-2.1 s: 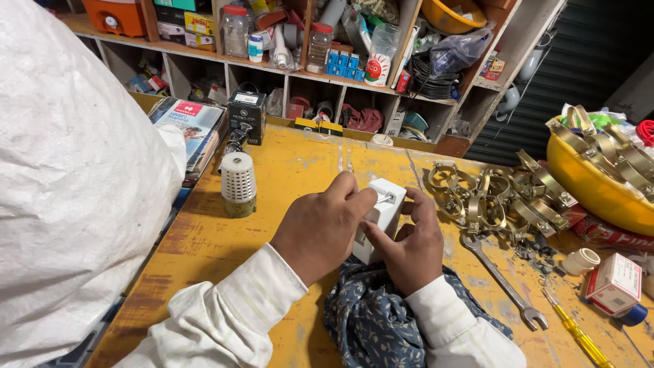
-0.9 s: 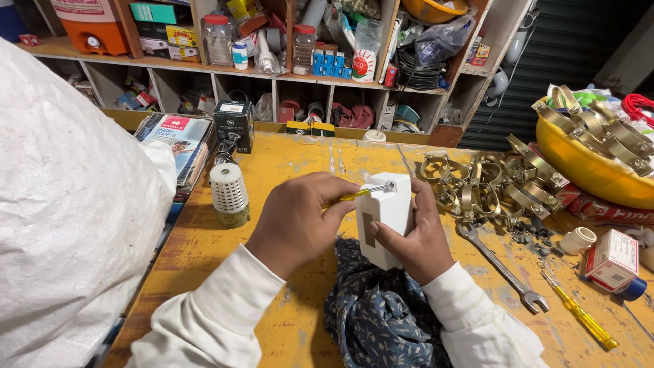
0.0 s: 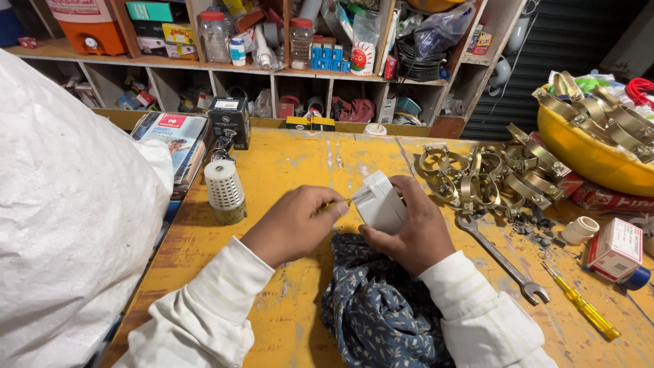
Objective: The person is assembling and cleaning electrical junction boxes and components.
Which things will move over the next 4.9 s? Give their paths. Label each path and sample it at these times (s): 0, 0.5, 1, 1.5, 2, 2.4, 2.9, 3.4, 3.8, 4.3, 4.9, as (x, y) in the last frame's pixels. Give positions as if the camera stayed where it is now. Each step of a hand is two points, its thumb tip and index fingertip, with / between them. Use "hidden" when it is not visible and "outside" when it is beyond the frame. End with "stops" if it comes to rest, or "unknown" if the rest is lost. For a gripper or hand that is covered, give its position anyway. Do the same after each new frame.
white rectangular switch enclosure with slot: (381, 205) (380, 212) (383, 212) (376, 214) (372, 215) (371, 215) (369, 216) (371, 218) (373, 220) (376, 222) (391, 204)
yellow tester screwdriver: (337, 204) (352, 196) (335, 186) (342, 196) (347, 194) (338, 195) (338, 194) (338, 196) (333, 200) (347, 198) (344, 184)
left hand: (344, 208)/(343, 210) (338, 210)/(346, 196) (346, 189)/(346, 174) (352, 199)/(353, 187) (347, 200)/(344, 199) (347, 196)/(344, 198) (342, 192)/(339, 193) (346, 197)/(343, 197) (342, 204)/(343, 203) (343, 207)/(337, 212) (337, 197)/(335, 193)
right hand: (363, 230)/(389, 182) (367, 231)/(394, 191) (394, 205)/(383, 173) (382, 213)/(379, 178) (372, 221)/(379, 177) (370, 220)/(374, 180) (362, 226)/(377, 172) (364, 228)/(375, 172) (366, 233)/(376, 173) (367, 235)/(374, 179) (387, 195)/(389, 173)

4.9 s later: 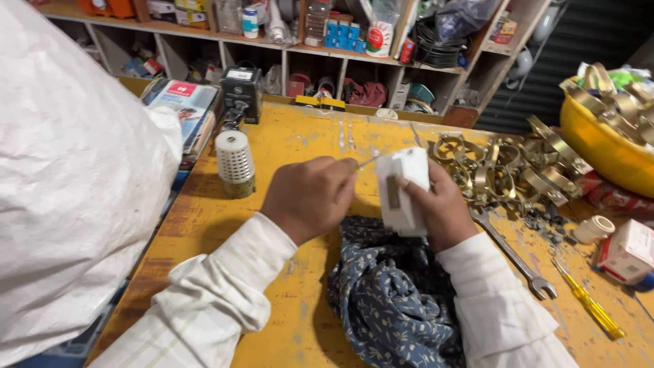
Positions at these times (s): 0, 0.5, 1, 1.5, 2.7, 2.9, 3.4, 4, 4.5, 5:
white rectangular switch enclosure with slot: (404, 191) (433, 173) (420, 181) (405, 175) (386, 201) (384, 199) (380, 198) (386, 197) (383, 202) (383, 210)
yellow tester screwdriver: (360, 166) (367, 212) (360, 204) (343, 163) (367, 192) (365, 191) (368, 191) (360, 195) (361, 191) (360, 197)
left hand: (352, 179)/(350, 175) (375, 219)/(378, 209) (370, 210)/(372, 199) (351, 169)/(353, 159) (368, 195)/(368, 191) (369, 192)/(366, 192) (370, 183)/(367, 195) (360, 177)/(366, 193) (362, 185)/(362, 193) (366, 187)/(364, 195)
right hand: (402, 182)/(404, 160) (456, 155)/(432, 142) (446, 161)/(422, 153) (416, 211)/(392, 168) (412, 180)/(391, 155) (409, 179)/(388, 157) (409, 176)/(385, 155) (406, 176)/(392, 153) (400, 177)/(384, 155) (377, 210)/(382, 165)

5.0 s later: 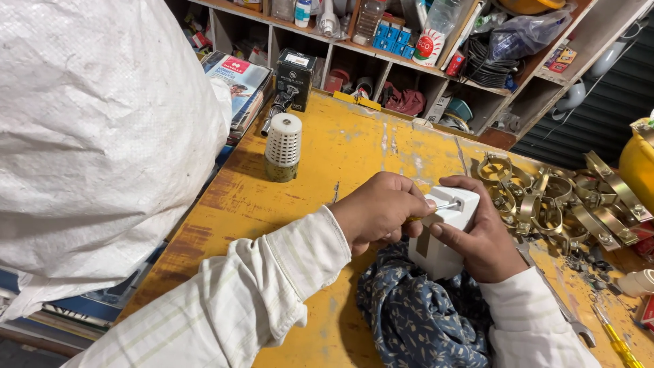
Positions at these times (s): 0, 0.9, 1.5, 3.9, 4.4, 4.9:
white rectangular switch enclosure with slot: (443, 231) (463, 238) (417, 153) (346, 144) stops
yellow tester screwdriver: (421, 214) (434, 212) (296, 171) hidden (407, 200) hidden
dark blue floral cloth: (423, 312) (423, 312) (423, 312) (423, 312) (427, 307) (453, 282)
left hand: (429, 204)/(425, 212) (447, 229)/(438, 219) (307, 152)/(313, 157) (418, 286)/(407, 272) (412, 201)/(407, 199) (459, 299)/(469, 276)
right hand: (436, 230)/(445, 184) (447, 241)/(471, 188) (415, 164)/(447, 148) (464, 185)/(470, 175) (493, 300)/(486, 272) (543, 259)/(534, 243)

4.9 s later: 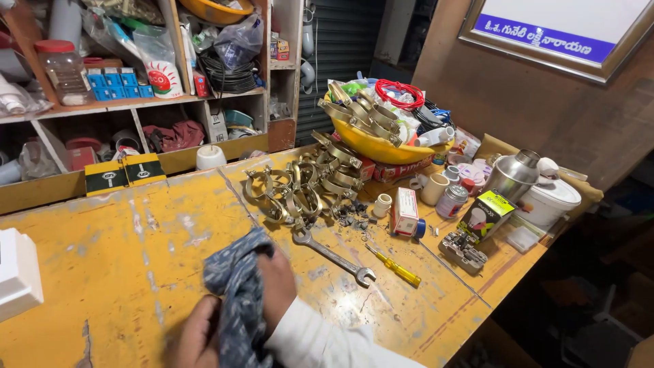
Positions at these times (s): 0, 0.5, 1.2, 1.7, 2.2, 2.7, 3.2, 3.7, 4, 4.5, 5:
yellow tester screwdriver: hidden hidden (172, 294) (97, 293) (87, 304) (85, 332) (61, 356) stops
dark blue floral cloth: (240, 296) (209, 315) (272, 315) (272, 315) (280, 318) (301, 307) (249, 333) (239, 339) (201, 356) (184, 355) (138, 323)
round white four-way junction box: (435, 137) (435, 137) (434, 132) (249, 242) (159, 354) (159, 354) hidden hidden hidden hidden hidden
left hand: (228, 321)/(227, 296) (143, 279)/(140, 279) (197, 281)/(192, 286) (124, 271)/(144, 290) (116, 294)/(104, 286) (147, 322)/(122, 304) (174, 343)/(165, 295) (146, 306)/(185, 277) (129, 319)/(150, 268) (207, 290)/(242, 273) (265, 267)/(300, 260)
right hand: (253, 254)/(244, 245) (206, 297)/(214, 245) (438, 127)/(448, 119) (280, 238)/(274, 226) (194, 353)/(174, 312) (249, 287)/(245, 273) (183, 328)/(170, 291) (169, 316)/(175, 275) (136, 358)/(132, 296) (121, 360)/(149, 290) outside/(71, 361)

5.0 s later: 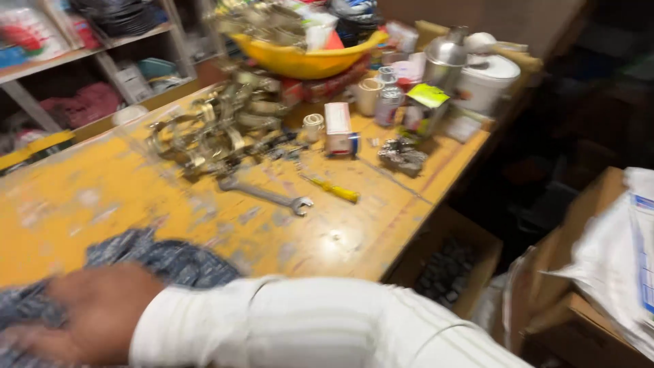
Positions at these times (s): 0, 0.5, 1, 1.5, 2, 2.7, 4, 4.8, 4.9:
dark blue floral cloth: (143, 271) (250, 245) (215, 258) (219, 263) (226, 257) (219, 239) (200, 257) (197, 292) (221, 285)
round white four-way junction box: hidden hidden (154, 280) (173, 288) (98, 258) (143, 248) (159, 273) outside outside
left hand: (251, 202)/(287, 190) (112, 237)/(150, 221) (113, 252)/(139, 248) (134, 241)/(168, 246) (80, 253)/(82, 264) (144, 261)/(149, 242) (134, 241)/(170, 220) outside outside
right hand: (41, 334)/(74, 307) (187, 230)/(213, 217) (159, 237)/(155, 227) (163, 252)/(154, 235) (197, 234)/(192, 222) (189, 217)/(191, 211) (156, 255)/(166, 239) (157, 234)/(156, 242) (170, 249)/(202, 244)

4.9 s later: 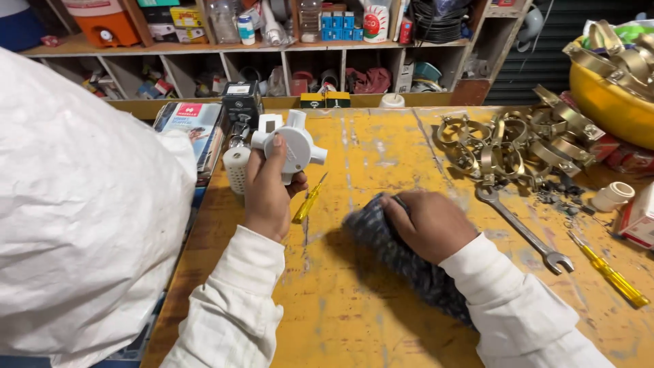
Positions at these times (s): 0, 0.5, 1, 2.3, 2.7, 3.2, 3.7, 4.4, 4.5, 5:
yellow tester screwdriver: (310, 198) (310, 198) (376, 201) (385, 192) (399, 186) (391, 192) (380, 186) stops
dark blue floral cloth: (404, 256) (405, 224) (405, 224) (438, 213) (396, 229) stops
round white four-way junction box: (289, 148) (290, 148) (318, 159) (337, 223) (353, 240) (353, 242) (352, 237) (357, 238) stops
left hand: (276, 140)/(288, 142) (275, 141)/(270, 133) (303, 147)/(303, 142) (336, 211)/(342, 196) (358, 235)/(349, 217) (369, 207)/(370, 200) (370, 212)/(373, 205) (360, 216)/(374, 206) stops
right hand: (385, 204)/(400, 213) (309, 245)/(297, 215) (373, 220)/(371, 205) (390, 203)/(379, 193) (400, 188)/(414, 152) (383, 185)/(399, 162) (368, 183)/(385, 159) (368, 185)/(387, 159) (370, 186)/(386, 162) (379, 190)/(385, 168)

